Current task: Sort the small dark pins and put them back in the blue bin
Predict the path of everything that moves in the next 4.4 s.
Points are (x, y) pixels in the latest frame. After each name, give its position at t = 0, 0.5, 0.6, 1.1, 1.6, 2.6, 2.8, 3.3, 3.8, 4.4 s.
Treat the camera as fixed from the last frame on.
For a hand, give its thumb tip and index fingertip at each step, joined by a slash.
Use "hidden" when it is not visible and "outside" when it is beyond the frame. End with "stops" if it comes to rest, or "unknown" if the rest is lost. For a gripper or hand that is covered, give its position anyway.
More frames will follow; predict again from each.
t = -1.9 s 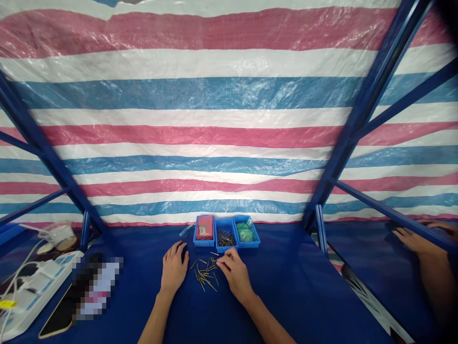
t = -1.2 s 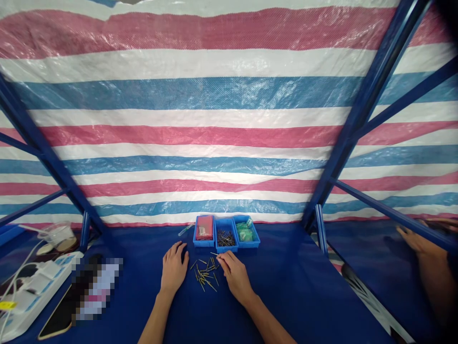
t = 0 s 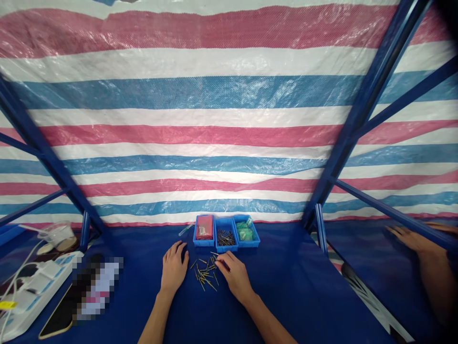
right hand: (219, 260)/(218, 264) (219, 260)/(217, 263) (219, 260)/(216, 261) (223, 257)/(221, 259) (227, 253)/(226, 249) (227, 255)/(223, 243) (226, 256)/(222, 242) (225, 256)/(221, 245) (225, 256)/(221, 248) (220, 261)/(216, 261)

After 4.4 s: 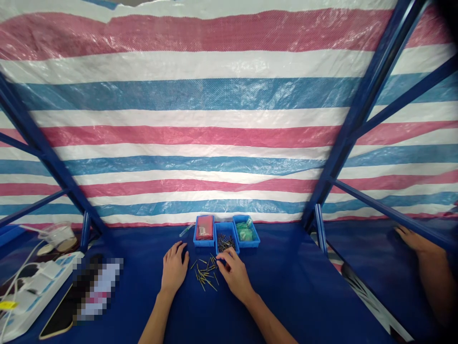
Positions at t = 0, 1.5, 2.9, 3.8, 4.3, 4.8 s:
left hand: (185, 252)/(187, 244) (185, 251)/(187, 244) (220, 279)/(220, 256) (208, 264)/(212, 256) stops

